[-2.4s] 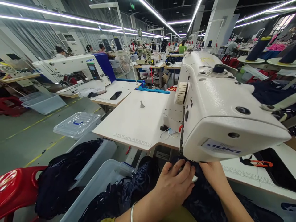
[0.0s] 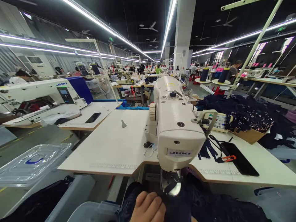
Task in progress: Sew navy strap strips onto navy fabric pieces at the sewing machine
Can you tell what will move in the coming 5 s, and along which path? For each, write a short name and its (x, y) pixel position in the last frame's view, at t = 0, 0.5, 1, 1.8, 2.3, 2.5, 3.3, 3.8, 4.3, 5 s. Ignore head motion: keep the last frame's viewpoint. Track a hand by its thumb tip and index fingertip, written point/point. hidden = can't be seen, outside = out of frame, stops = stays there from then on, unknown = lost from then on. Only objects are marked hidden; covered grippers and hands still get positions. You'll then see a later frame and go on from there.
navy patterned fabric piece: (173, 207) (141, 207) (130, 215) (130, 215) (130, 215) (130, 215) (130, 215) hidden hidden hidden
navy patterned fabric piece: hidden (195, 218) outside outside (177, 213) (179, 211) (184, 204) stops
left hand: (158, 204)/(163, 206) (143, 218)/(150, 203) (176, 219)/outside outside/(181, 196) (170, 194)/(178, 183) (172, 195)/(181, 185) (169, 189)/(174, 177) (170, 187)/(174, 177) stops

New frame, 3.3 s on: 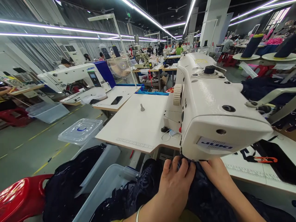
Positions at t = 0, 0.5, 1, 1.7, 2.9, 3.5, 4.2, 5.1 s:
navy patterned fabric piece: (201, 190) (202, 189) (200, 189) (200, 189) (204, 191) (205, 190) (206, 188) (222, 204)
left hand: (187, 173)/(193, 163) (188, 171)/(193, 163) (188, 171)/(191, 162) (189, 171)/(193, 163) (194, 180)/(196, 167) (196, 181)/(197, 166) (192, 180)/(195, 165) (200, 186)/(203, 184)
right hand: (198, 154)/(197, 159) (199, 153)/(195, 156) (199, 154)/(193, 150) (199, 154)/(196, 156) (198, 155)/(200, 161) (199, 157)/(203, 165) (201, 156)/(198, 163) (236, 154)/(229, 158)

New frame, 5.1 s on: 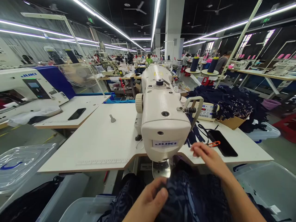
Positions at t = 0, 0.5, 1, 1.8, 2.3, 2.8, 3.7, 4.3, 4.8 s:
navy patterned fabric piece: (185, 196) (177, 197) (179, 200) (166, 199) (167, 198) (168, 197) (171, 195) (173, 192) (177, 190)
navy strap strip: hidden (202, 138) (196, 152) (186, 156) (186, 157) (183, 158) (182, 160) (180, 160) (165, 166)
left hand: (166, 187)/(172, 184) (161, 171)/(160, 173) (169, 182)/(169, 175) (160, 182)/(165, 177) (160, 181)/(164, 176) (163, 181)/(167, 176) (164, 185)/(169, 177) (166, 185)/(169, 175) (169, 180)/(166, 167)
right hand: (194, 147)/(192, 152) (202, 135)/(201, 136) (188, 159)/(185, 163) (171, 166)/(176, 179) (170, 162)/(175, 169) (169, 162)/(172, 167) (169, 163)/(169, 164) (169, 159)/(169, 161) (164, 151)/(163, 152)

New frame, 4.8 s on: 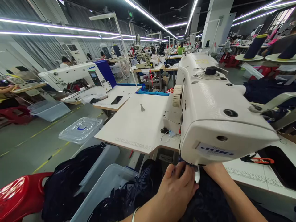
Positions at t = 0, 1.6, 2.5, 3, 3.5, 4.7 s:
navy patterned fabric piece: (206, 197) (206, 197) (208, 199) (208, 197) (206, 193) (201, 204)
left hand: (197, 183)/(195, 168) (198, 187)/(192, 168) (200, 185)/(196, 169) (200, 185)/(197, 168) (200, 181)/(195, 169) (207, 221)/outside

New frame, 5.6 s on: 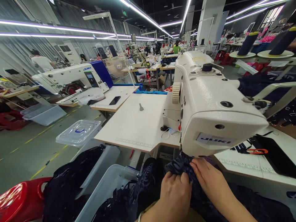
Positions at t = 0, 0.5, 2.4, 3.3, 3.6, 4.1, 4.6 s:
navy patterned fabric piece: (193, 185) (202, 190) (219, 190) (198, 189) (200, 188) stops
left hand: (187, 181)/(187, 186) (195, 180)/(200, 167) (211, 199)/(202, 167) (187, 176)/(194, 167) (187, 176)/(195, 168) (187, 175)/(194, 167) (185, 174)/(193, 166)
right hand: (193, 164)/(192, 165) (198, 158)/(198, 160) (243, 171)/(250, 183) (203, 163)/(201, 158) (201, 160)/(198, 162) (198, 158)/(195, 163) (198, 156)/(202, 169)

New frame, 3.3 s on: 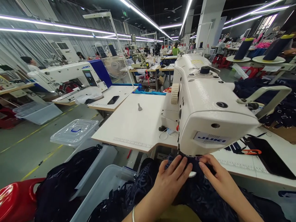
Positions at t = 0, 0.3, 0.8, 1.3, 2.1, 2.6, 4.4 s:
navy patterned fabric piece: (194, 188) (196, 188) (198, 186) (198, 187) (194, 188) (189, 181) (189, 190)
left hand: (184, 176)/(191, 166) (184, 175)/(192, 168) (184, 175)/(190, 167) (182, 173)/(190, 166) (182, 173)/(187, 164) (174, 164)/(175, 158) (175, 165)/(173, 168)
right hand: (200, 163)/(198, 158) (198, 160)/(195, 162) (195, 158)/(192, 163) (195, 156)/(199, 168) (194, 157)/(197, 167) (196, 153)/(192, 155) (210, 181)/(207, 174)

